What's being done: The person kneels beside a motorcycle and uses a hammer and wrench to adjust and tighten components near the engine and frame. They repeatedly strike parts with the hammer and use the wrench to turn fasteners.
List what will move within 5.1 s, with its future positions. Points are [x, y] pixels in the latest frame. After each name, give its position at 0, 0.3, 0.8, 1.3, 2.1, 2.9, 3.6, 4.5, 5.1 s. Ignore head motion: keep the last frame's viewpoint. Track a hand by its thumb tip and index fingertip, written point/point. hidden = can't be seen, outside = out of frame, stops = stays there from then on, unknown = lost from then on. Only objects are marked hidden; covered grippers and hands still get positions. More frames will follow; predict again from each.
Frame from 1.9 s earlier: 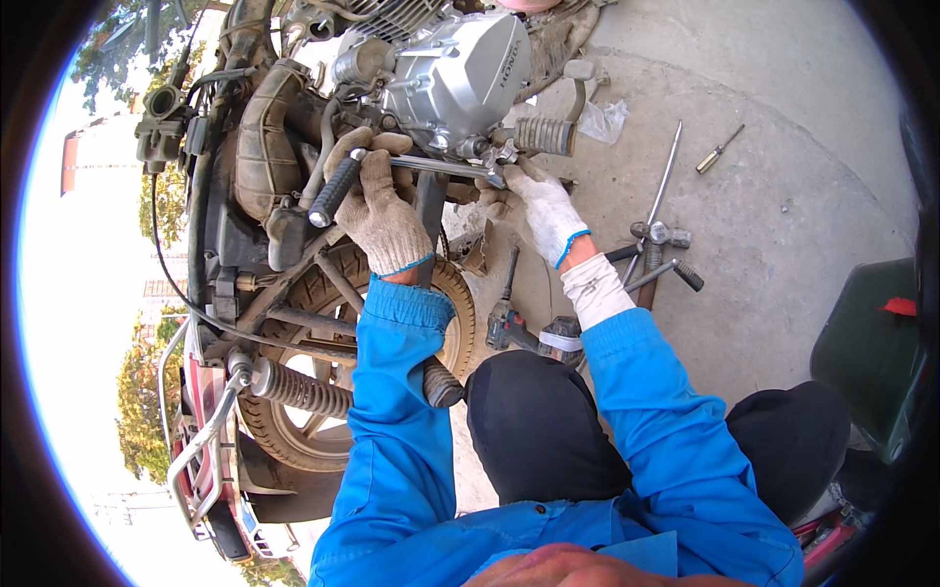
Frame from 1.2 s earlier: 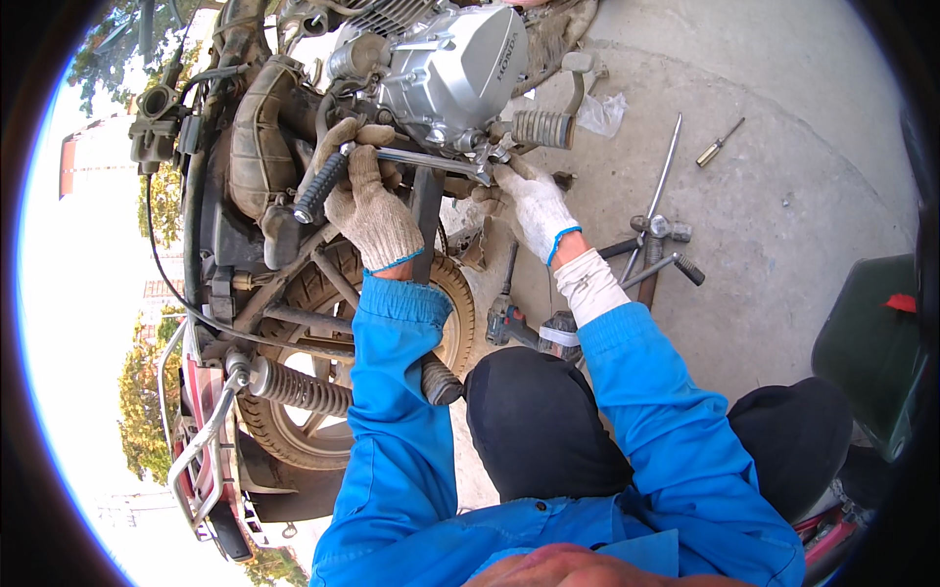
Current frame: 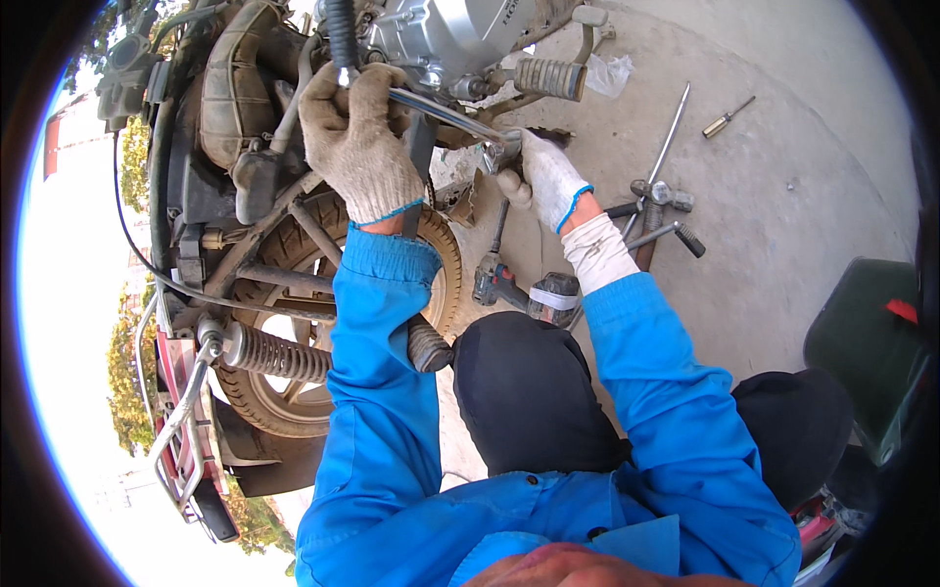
chrome kick-start lever with black rubber grip: [408, 100] [422, 101] [443, 97] [471, 146] [470, 179] [452, 149] [455, 105] [430, 96] [434, 94]
left hand: [372, 68]/[352, 63] [363, 65]/[360, 68] [373, 71]/[370, 61] [351, 66]/[380, 87] [310, 135]/[352, 155] [369, 64]/[407, 77] [371, 66]/[419, 69] [311, 89]/[371, 70] [318, 85]/[372, 68]
right hand: [519, 131]/[494, 153] [556, 138]/[512, 157] [587, 139]/[529, 162] [619, 145]/[562, 165] [578, 164]/[539, 173] [563, 178]/[541, 154] [535, 187]/[549, 141] [529, 166]/[536, 126] [525, 151]/[537, 115]

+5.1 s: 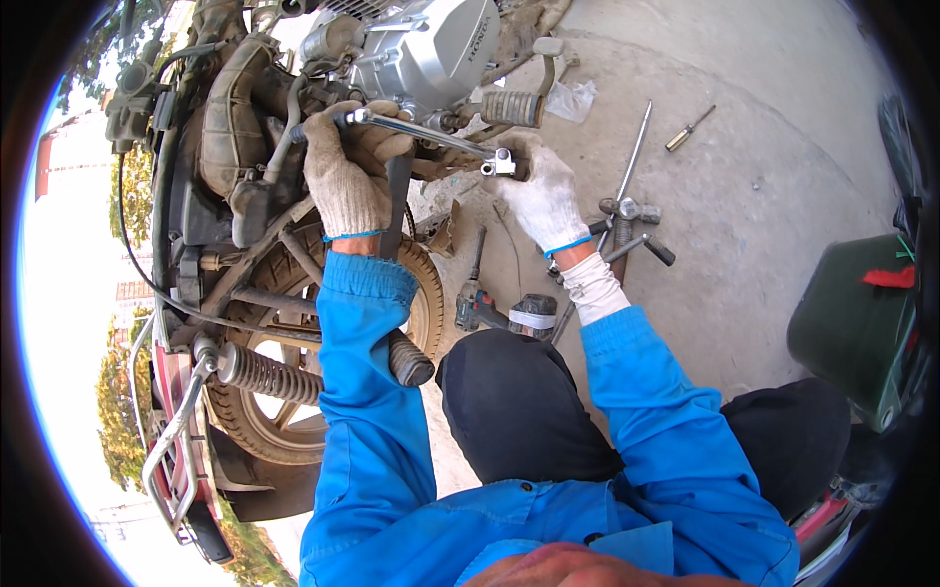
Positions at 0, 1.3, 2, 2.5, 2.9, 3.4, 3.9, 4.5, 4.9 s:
chrome kick-start lever with black rubber grip: [408, 129] [394, 135] [389, 96] [409, 71] [412, 72] [387, 101] [383, 105] [381, 104] [388, 98]
left hand: [305, 122]/[352, 106] [378, 113]/[375, 95] [367, 59]/[361, 58] [416, 47]/[404, 45] [418, 53]/[406, 53] [362, 66]/[366, 75] [358, 74]/[368, 74] [389, 79]/[387, 76] [394, 80]/[391, 79]
right hand: [495, 179]/[504, 144] [475, 153]/[485, 129] [459, 148]/[465, 141] [464, 143]/[462, 137] [469, 142]/[468, 135] [473, 138]/[464, 139] [481, 133]/[461, 143] [478, 136]/[464, 142] [498, 113]/[526, 93]

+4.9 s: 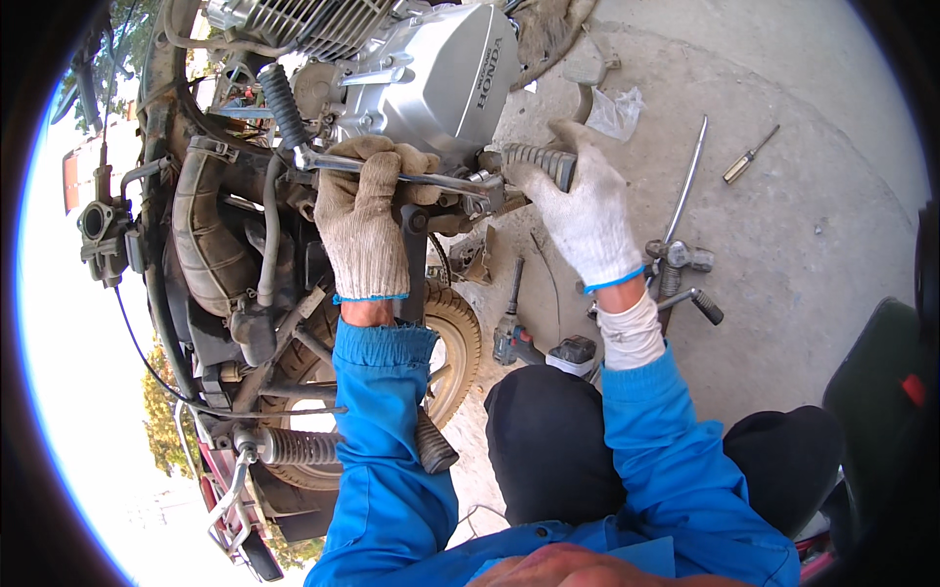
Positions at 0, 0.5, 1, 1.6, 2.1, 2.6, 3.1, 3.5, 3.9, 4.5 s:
chrome kick-start lever with black rubber grip: [382, 173] [388, 177] [385, 185] [369, 187] [375, 177] [445, 185] [354, 239] [377, 167] [373, 152] [376, 142]
hammer with wooden handle: [670, 289] [670, 289] [670, 289] [670, 289] [670, 289] [670, 289] [672, 292] [688, 295] [707, 296] hidden
left hand: [383, 150]/[382, 144] [396, 155]/[392, 150] [400, 169]/[390, 163] [407, 175]/[395, 171] [403, 167]/[397, 161] [465, 188]/[474, 191] [281, 170]/[324, 186] [344, 130]/[381, 140] [364, 133]/[373, 119] [359, 122]/[374, 115]
right hand: [522, 169]/[558, 131] [527, 169]/[538, 146] [532, 177]/[536, 150] [543, 194]/[541, 154] [545, 188]/[539, 150] [567, 180]/[572, 155] [657, 330]/[692, 322] [678, 326]/[694, 315] [690, 319]/[702, 315] [406, 551]/[494, 373]

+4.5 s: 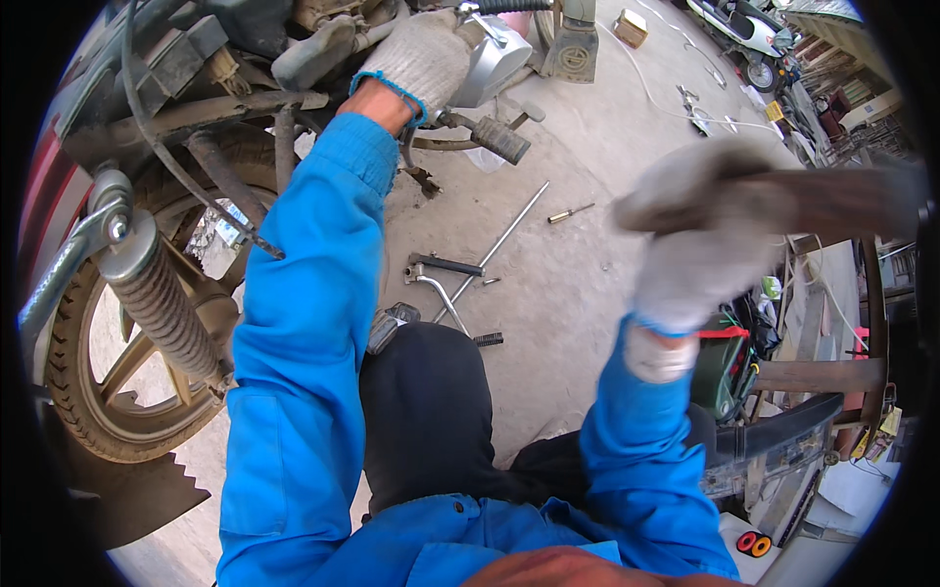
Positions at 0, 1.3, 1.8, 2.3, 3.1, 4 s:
hammer with wooden handle: [815, 203] hidden [601, 118] hidden hidden [553, 263]
left hand: [472, 36]/[453, 38] [456, 45]/[464, 34] [463, 45]/[460, 40] [451, 55]/[447, 46] [447, 49]/[440, 44] [458, 41]/[447, 66]

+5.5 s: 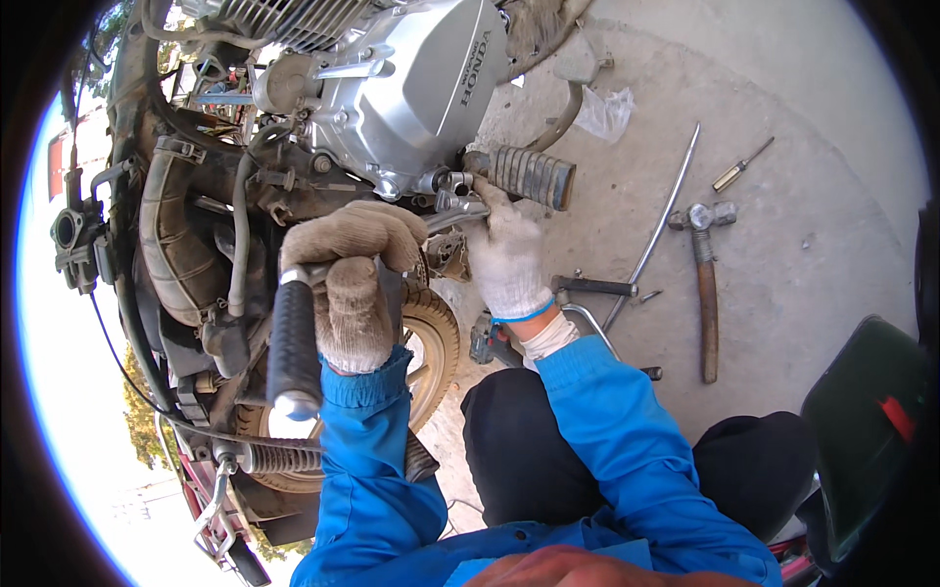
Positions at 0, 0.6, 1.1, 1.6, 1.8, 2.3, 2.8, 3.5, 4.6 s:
chrome kick-start lever with black rubber grip: [360, 252] [370, 251] [346, 206] [380, 122] [371, 118] [368, 128] [354, 141] [373, 132] [436, 108]
left hand: [361, 278]/[371, 227] [393, 266]/[376, 213] [409, 196]/[377, 170] [383, 152]/[366, 132] [386, 152]/[341, 117] [376, 95]/[348, 77] [351, 106]/[325, 87] [399, 116]/[373, 98] [437, 114]/[412, 88]
right hand: [472, 218]/[477, 177] [448, 221]/[472, 180] [468, 199]/[452, 186] [460, 185]/[446, 207] [456, 189]/[444, 210] [455, 202]/[442, 206] [449, 206]/[436, 207] [467, 206]/[451, 209] [492, 192]/[477, 188]

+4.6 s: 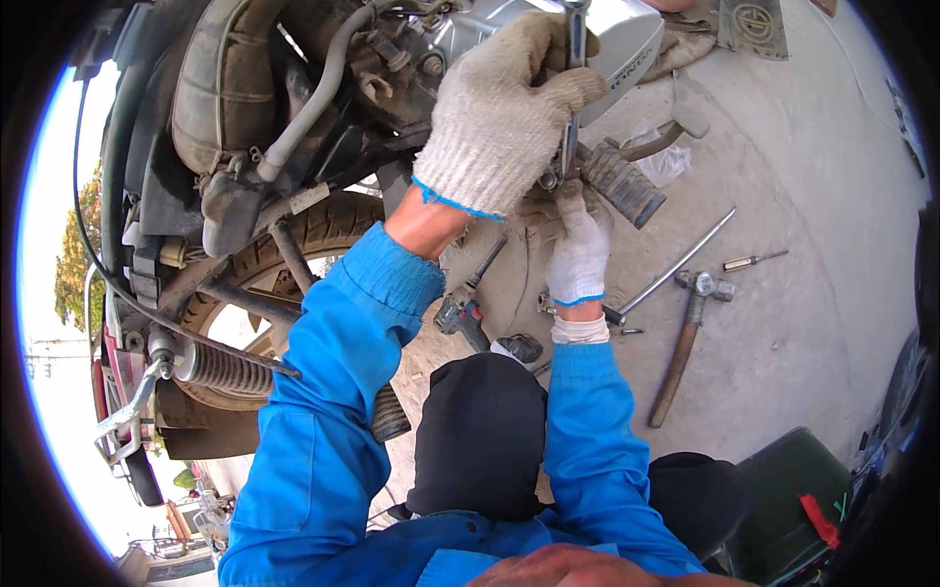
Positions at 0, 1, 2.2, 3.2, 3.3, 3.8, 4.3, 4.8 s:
chrome kick-start lever with black rubber grip: [573, 81] [547, 69] [578, 272] [529, 271] [530, 269] [541, 283] [551, 279] [556, 274]
left hand: [595, 89]/[579, 53] [581, 77]/[572, 58] [566, 445]/[580, 356] [582, 423]/[547, 414] [585, 425]/[549, 416] [606, 413]/[568, 399] [607, 407]/[584, 388] [608, 409]/[581, 387]
right hand: [572, 180]/[546, 167] [574, 165]/[552, 154] [728, 231]/[735, 231] [758, 254]/[785, 257] [757, 254]/[784, 259] [770, 197]/[795, 189] [631, 186]/[638, 171] [636, 189]/[647, 161]

